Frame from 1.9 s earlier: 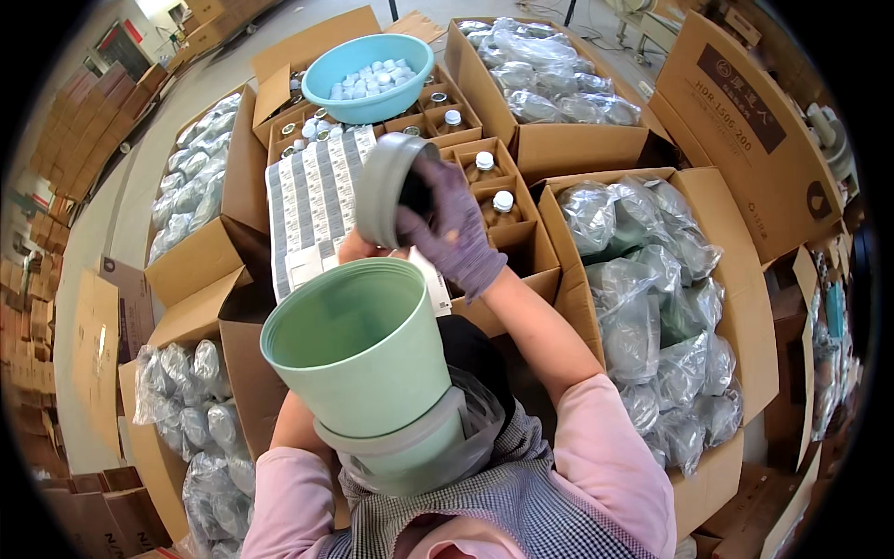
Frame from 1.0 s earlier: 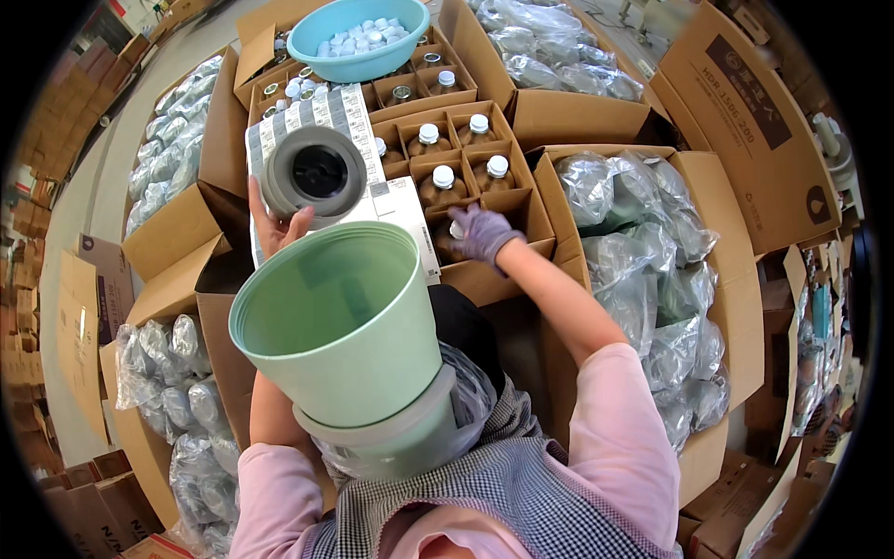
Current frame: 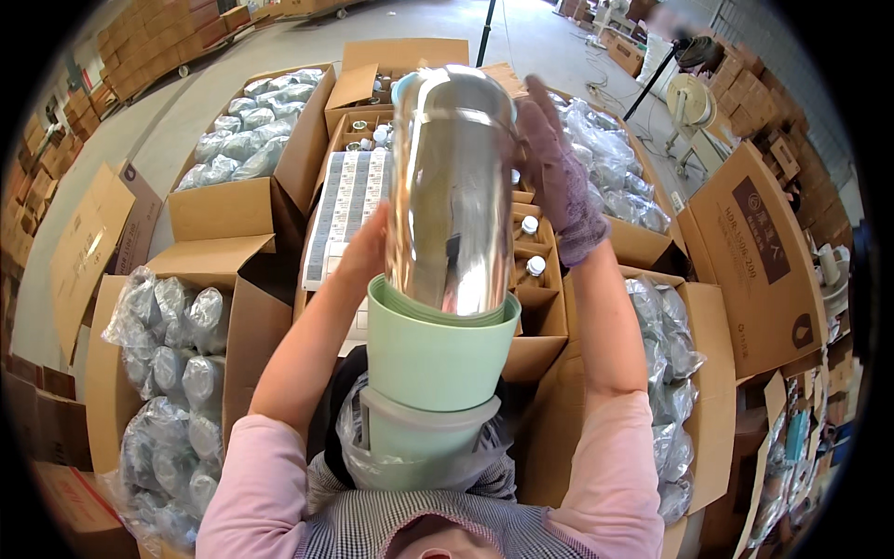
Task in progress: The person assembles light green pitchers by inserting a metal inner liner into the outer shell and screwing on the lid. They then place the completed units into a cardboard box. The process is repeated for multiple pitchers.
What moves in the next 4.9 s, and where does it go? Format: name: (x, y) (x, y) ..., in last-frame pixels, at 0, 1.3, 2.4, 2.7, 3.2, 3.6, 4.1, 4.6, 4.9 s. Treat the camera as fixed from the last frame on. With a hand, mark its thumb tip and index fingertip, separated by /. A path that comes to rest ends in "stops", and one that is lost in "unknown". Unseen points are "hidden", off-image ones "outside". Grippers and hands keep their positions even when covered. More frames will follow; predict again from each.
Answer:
light green pitcher shell: (436, 375) (437, 390) (457, 396) (438, 392) (439, 378) (429, 387) (453, 410) (454, 436) (457, 492)
round gray screw-on lid: hidden (357, 239) (484, 304) (441, 301) (447, 290) (414, 299) (455, 332) (484, 367) (515, 453)
shiny silver inner liner: (451, 196) (431, 325) hidden hidden hidden hidden hidden hidden hidden
clear plastic bag: (419, 458) (419, 458) (419, 458) (419, 458) (419, 458) (419, 458) (421, 473) (423, 488) (394, 494)
left hand: (373, 199)/(419, 203) (319, 251)/(321, 222) (488, 335)/(495, 306) (352, 282)/(414, 293) (360, 222)/(428, 226) (358, 239)/(409, 230) (317, 287)/(440, 249) (413, 368)/(424, 350) (417, 378)/(431, 383)
right hand: (519, 128)/(522, 92) (443, 339)/(454, 312) (496, 265)/(436, 256) (498, 309)/(490, 274) (511, 274)/(488, 230) (511, 294)/(474, 252) (565, 319)/(457, 249) (530, 422)/(505, 377) (562, 480)/(522, 457)

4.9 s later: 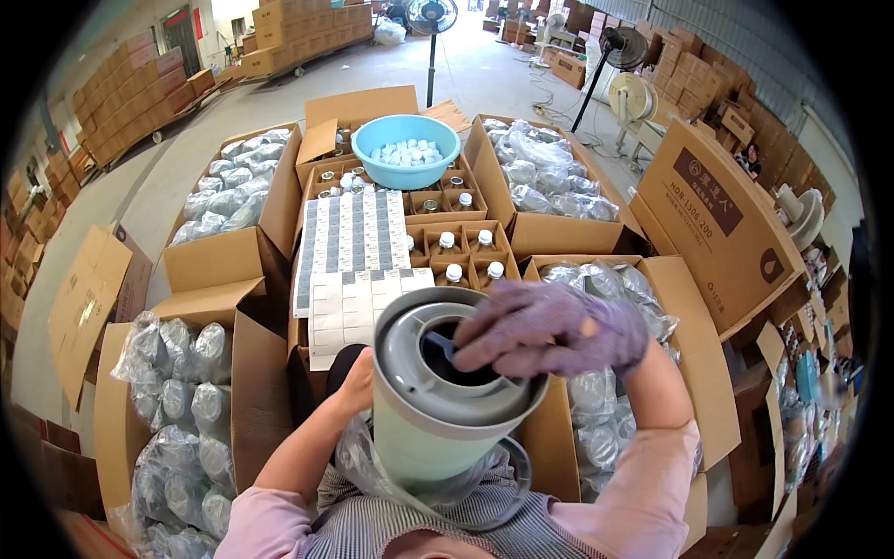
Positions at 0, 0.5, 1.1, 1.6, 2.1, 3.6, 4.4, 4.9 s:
light green pitcher shell: (436, 433) (421, 467) (445, 381) (433, 373) (447, 393) (629, 389) (614, 352) (617, 382)
round gray screw-on lid: (458, 356) (451, 417) (454, 300) (442, 284) hidden hidden hidden hidden
clear plastic bag: (391, 468) (377, 466) (424, 471) (409, 452) (488, 376) (638, 385) (622, 341) (633, 375)
left hand: (395, 354)/(410, 366) (435, 377)/(447, 365) (407, 403)/(375, 360) (361, 411)/(363, 402) (305, 273)/(298, 252) (608, 432)/(606, 437) (592, 389)/(597, 389) (609, 432)/(617, 428)
right hand: (505, 377)/(465, 360) (488, 440)/(442, 412) (444, 302)/(470, 285) (456, 273)/(449, 270) (439, 314)/(450, 289) (556, 433)/(563, 422) (656, 372)/(648, 368) (624, 418)/(623, 409)

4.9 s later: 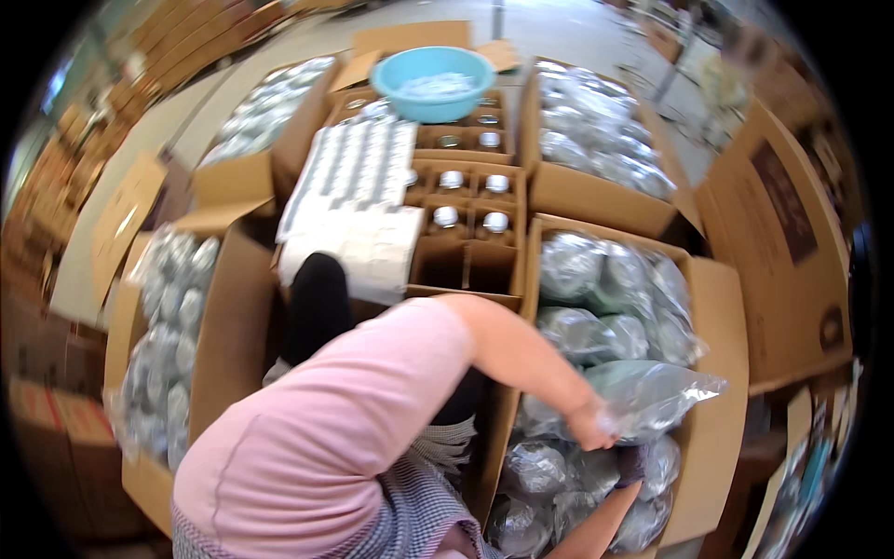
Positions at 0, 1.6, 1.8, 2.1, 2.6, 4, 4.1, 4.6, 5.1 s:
cardboard box of bagged pitchers: (268, 119) (268, 119) (268, 119) (257, 130) (255, 130) (251, 177) (250, 178) (250, 167) (256, 163)
mostly empty white label sheet: (349, 252) (349, 252) (349, 252) (349, 252) (345, 244) (333, 240) (333, 241) (339, 238) (341, 237)
left hand: (574, 453)/(585, 452) (261, 200)/(259, 180) (269, 177)/(281, 155) (287, 161)/(301, 147) (282, 171)/(292, 161) (262, 246)/(262, 246) (261, 242)/(261, 241) (249, 237)/(251, 235) (247, 243)/(252, 236)
right hand: (612, 438)/(617, 426) (669, 354)/(679, 348) (561, 291)/(575, 276) (427, 257)/(429, 234) (378, 273)/(375, 259) (367, 277)/(365, 267) (368, 278)/(366, 268) (371, 290)/(375, 286) (362, 285)/(367, 278)

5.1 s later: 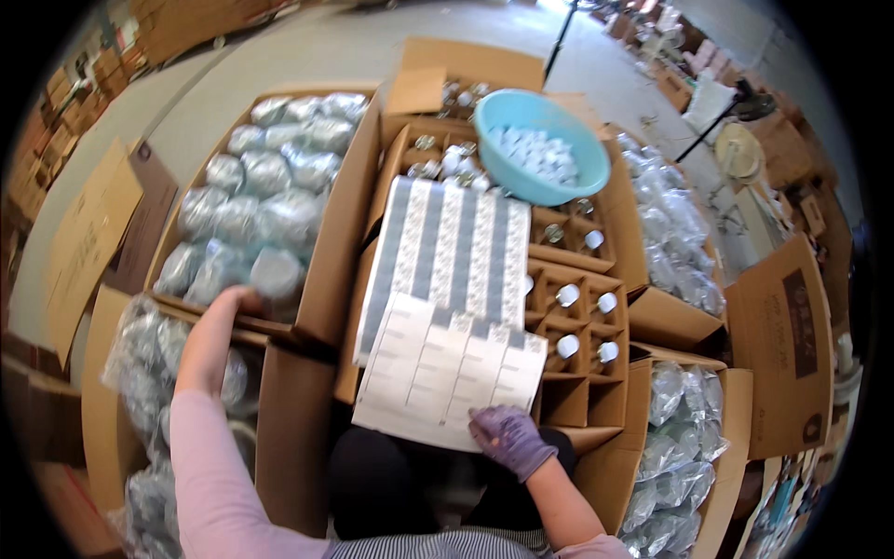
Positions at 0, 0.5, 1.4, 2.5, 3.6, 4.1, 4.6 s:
light blue pitcher: (277, 277) (276, 285) (265, 287) outside outside outside outside
clear plastic bag: (277, 273) (276, 276) (264, 274) (512, 542) outside stops
black and silver sticker: hidden hidden hidden (557, 466) (560, 492) (557, 496) (550, 499)
mostly empty white label sheet: (450, 372) (446, 372) (451, 375) (457, 465) stops
left hand: (256, 313)/(262, 302) (287, 250)/(289, 253) (271, 248)/(268, 250) (441, 483)/(428, 441) (535, 526)/(543, 526) (533, 527)/(544, 526) (540, 536)/(549, 541)
right hand: (474, 427)/(475, 415) (479, 426)/(477, 413) (476, 428)/(475, 417) (605, 442)/(595, 409) (647, 456)/(606, 442) (636, 464)/(605, 445) (634, 463)/(604, 447)

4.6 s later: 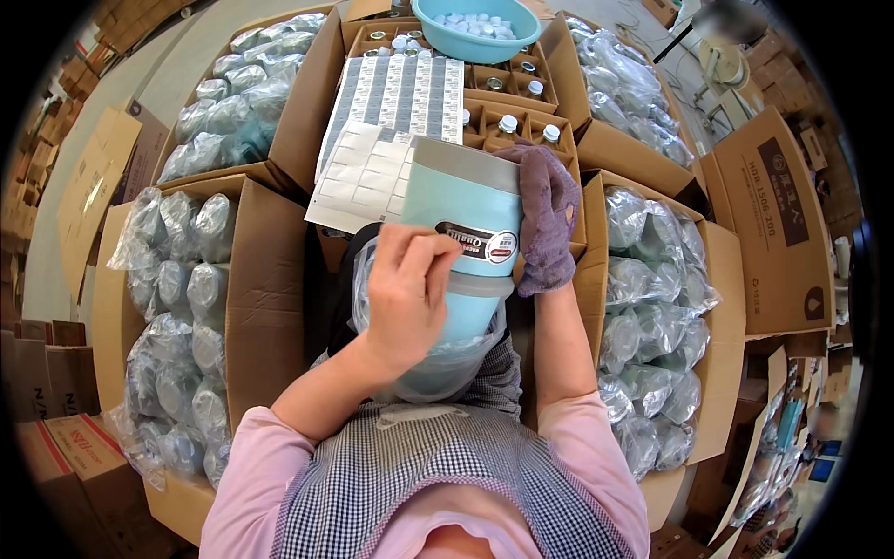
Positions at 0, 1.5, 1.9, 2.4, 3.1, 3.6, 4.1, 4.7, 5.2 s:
light blue pitcher: (458, 259) (425, 266) (425, 265) (445, 259) (472, 261) (483, 279) (455, 250) (462, 261) (466, 262)
clear plastic bag: (433, 356) (433, 356) (433, 356) (433, 356) (433, 356) (408, 363) (448, 364) (438, 367) (438, 367)
black and silver sticker: (476, 243) hidden hidden (398, 279) hidden hidden hidden hidden hidden
blue and white barcode sticker: hidden hidden hidden hidden hidden hidden (475, 203) (486, 217) (488, 218)
left hand: (452, 250)/(453, 239) (470, 268)/(484, 255) (451, 265)/(467, 252) (386, 280)/(386, 284) (344, 230)/(328, 230) (417, 215)/(443, 215) (457, 331)/(446, 287) (463, 222)/(462, 203) (463, 205)/(463, 200)
right hand: (526, 155)/(502, 159) (482, 182)/(479, 154) (468, 181)/(469, 155) (519, 169)/(510, 152) (551, 153)/(525, 161) (587, 152)/(538, 131) (515, 146)/(496, 136) (502, 169)/(499, 143) (505, 173)/(504, 148)

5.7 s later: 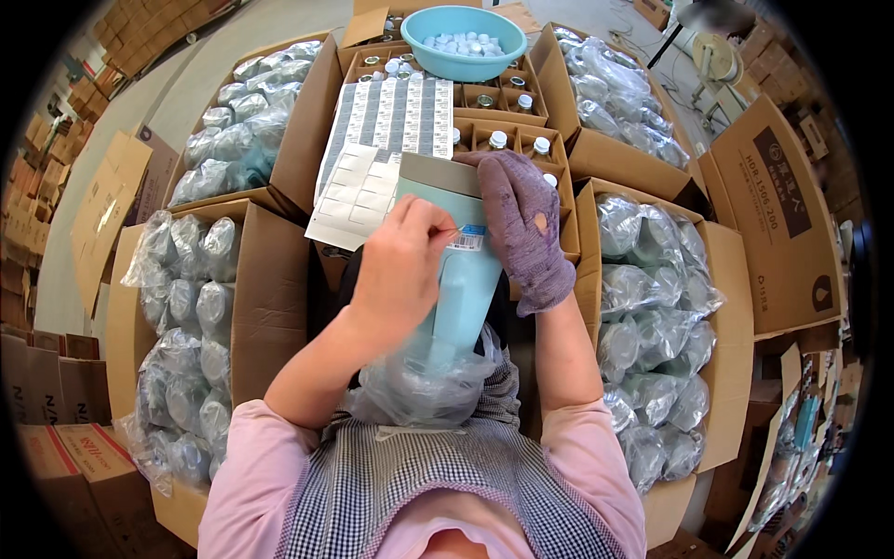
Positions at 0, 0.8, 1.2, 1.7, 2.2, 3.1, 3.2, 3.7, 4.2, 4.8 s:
light blue pitcher: (447, 273) (441, 275) (443, 270) (438, 270) (460, 268) (428, 220) stops
blue and white barcode sticker: (467, 238) (460, 244) (461, 231) (406, 207) (343, 263) hidden hidden hidden hidden hidden
mostly empty white label sheet: (356, 198) (356, 198) (356, 198) (356, 198) (356, 198) (356, 198) (356, 198) (381, 214) (377, 208) (366, 205)
left hand: (441, 231)/(441, 228) (436, 268)/(439, 253) (441, 237)/(444, 233) (383, 200)/(386, 200) (340, 263)/(334, 265) (387, 173)/(391, 161) (385, 172)/(387, 162) (382, 178)/(382, 168) (372, 169)/(372, 166) (365, 161)/(365, 160)
right hand: (477, 187)/(470, 164) (473, 183)/(460, 162) (470, 189)/(454, 161) (475, 173)/(456, 160) (509, 172)/(498, 165) (502, 115)/(487, 115) (456, 143)/(453, 140) (414, 190)/(414, 170) (406, 179)/(405, 164) (400, 179)/(410, 160)

